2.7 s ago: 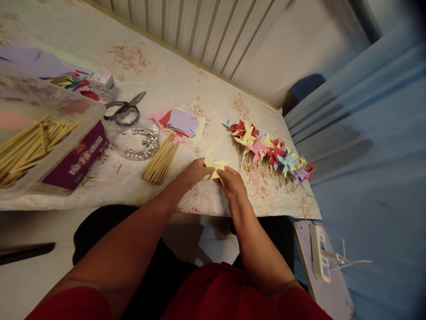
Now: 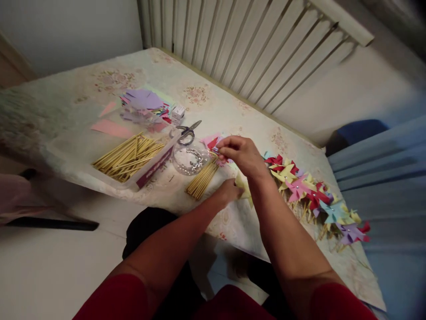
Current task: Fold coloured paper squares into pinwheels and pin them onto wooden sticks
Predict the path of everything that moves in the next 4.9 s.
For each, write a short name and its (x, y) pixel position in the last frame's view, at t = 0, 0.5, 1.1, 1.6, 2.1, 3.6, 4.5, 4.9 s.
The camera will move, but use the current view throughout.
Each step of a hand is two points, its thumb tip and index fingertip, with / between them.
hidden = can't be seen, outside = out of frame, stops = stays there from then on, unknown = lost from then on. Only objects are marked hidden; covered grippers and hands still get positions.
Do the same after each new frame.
small silver pin: (216, 149) hidden hidden hidden (254, 206) hidden hidden hidden
right hand: (219, 152)/(218, 149) (245, 212)/(242, 214) (244, 211)/(241, 212) (245, 211)/(241, 213) (254, 211)/(253, 213) (252, 191)/(249, 193) (250, 188)/(247, 192) (248, 188)/(246, 191)

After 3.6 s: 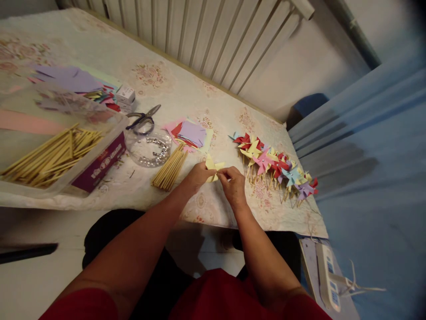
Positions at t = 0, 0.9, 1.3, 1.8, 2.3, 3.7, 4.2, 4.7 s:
left hand: (220, 172)/(220, 169) (212, 170)/(213, 170) (210, 169)/(212, 170) (209, 170)/(211, 170) (209, 170)/(210, 170) (208, 169)/(209, 168) stops

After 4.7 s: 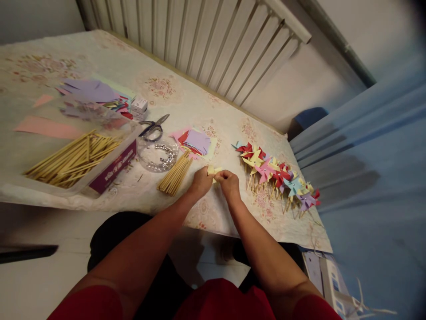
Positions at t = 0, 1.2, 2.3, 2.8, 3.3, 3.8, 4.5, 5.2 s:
yellow paper pinwheel: (214, 172) (214, 171) (216, 174) (216, 175) (216, 176) (215, 177) (239, 200) (241, 203)
left hand: (211, 174)/(212, 174) (214, 173)/(215, 168) (216, 177)/(216, 172) (215, 178)/(216, 173) (217, 179)/(217, 175) (217, 179)/(217, 178) (196, 197)/(200, 192) (193, 196)/(190, 184)
right hand: (216, 176)/(216, 178) (216, 174)/(216, 175) (217, 177)/(218, 178) (217, 178)/(217, 178) (217, 178)/(219, 177) (217, 179)/(217, 179) (242, 201)/(243, 201) (244, 204)/(247, 208)

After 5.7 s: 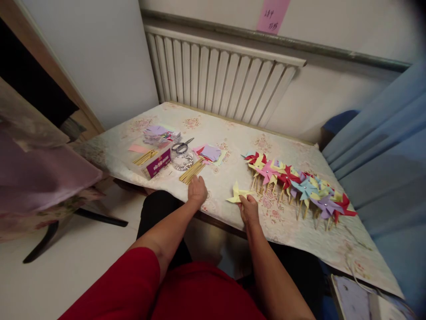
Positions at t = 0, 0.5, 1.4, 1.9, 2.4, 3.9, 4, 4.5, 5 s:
wooden stick: hidden hidden hidden (212, 184) (210, 188) (209, 208) stops
left hand: (200, 184)/(201, 181) (200, 182)/(201, 182) (211, 191)/(208, 190) (206, 190)/(209, 187) (207, 194)/(210, 191) (220, 189)/(221, 189) (220, 188)/(220, 189) stops

